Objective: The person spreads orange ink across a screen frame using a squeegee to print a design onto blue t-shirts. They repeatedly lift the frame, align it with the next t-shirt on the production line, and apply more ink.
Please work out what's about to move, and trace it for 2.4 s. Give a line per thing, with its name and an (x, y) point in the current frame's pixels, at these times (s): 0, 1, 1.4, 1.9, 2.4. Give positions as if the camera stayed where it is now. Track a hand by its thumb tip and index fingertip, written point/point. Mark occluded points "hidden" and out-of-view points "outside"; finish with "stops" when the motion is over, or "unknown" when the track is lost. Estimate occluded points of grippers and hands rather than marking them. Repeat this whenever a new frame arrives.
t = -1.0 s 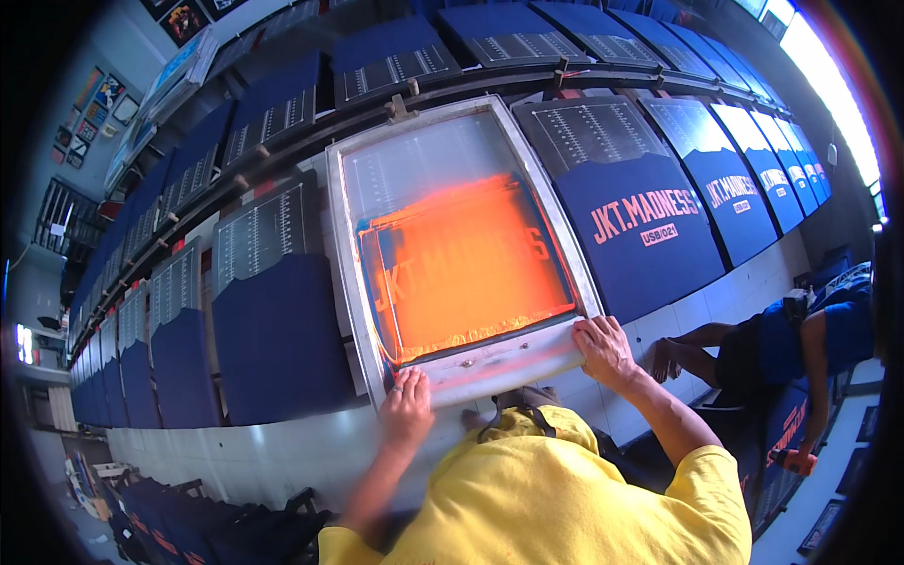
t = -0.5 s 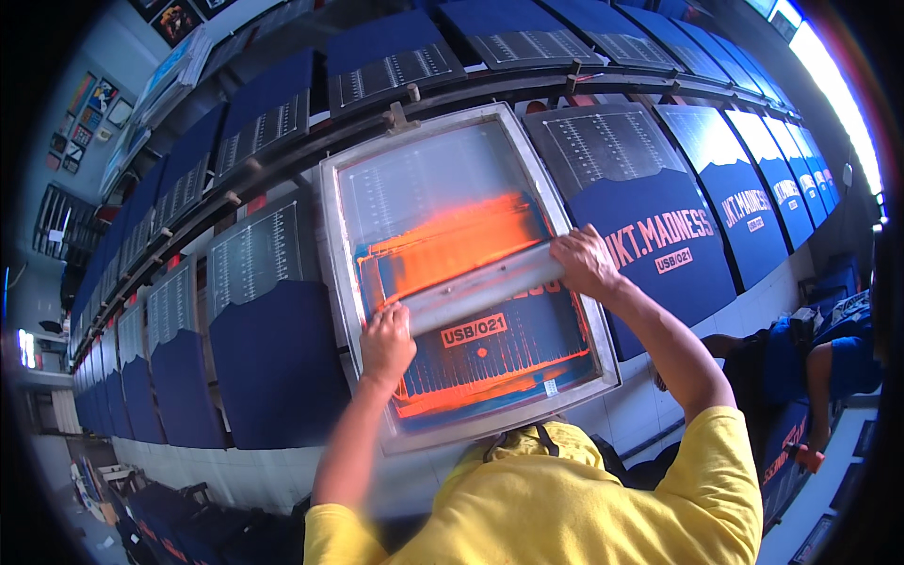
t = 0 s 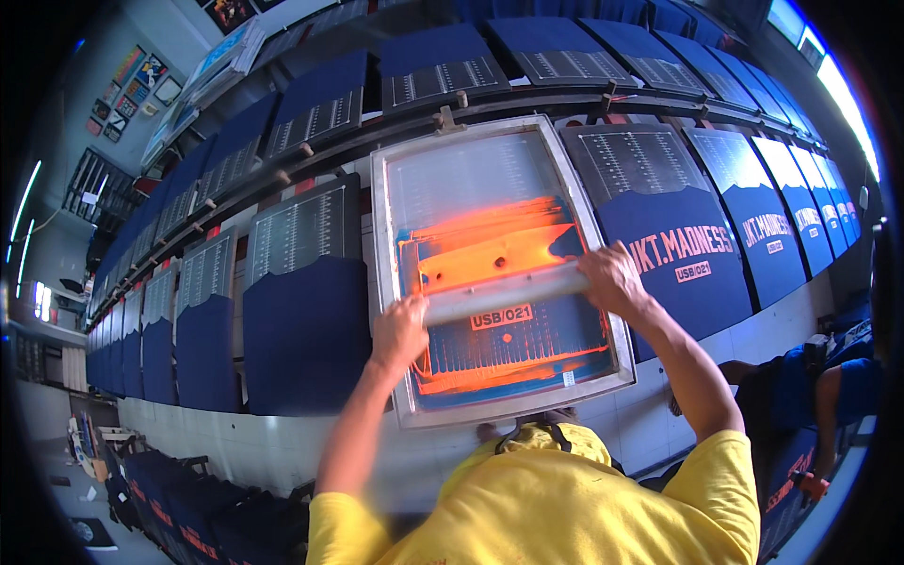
long metal squeegee: (501, 292) (487, 277) (496, 279) (522, 383) (505, 280)
left hand: (416, 321)/(424, 305) (405, 290)/(415, 277) (408, 295)/(417, 285) (440, 399)/(448, 388) (427, 311)/(436, 297)
right hand: (588, 286)/(585, 275) (568, 275)/(569, 271) (579, 274)/(576, 263) (609, 376)/(603, 358) (587, 268)/(582, 256)

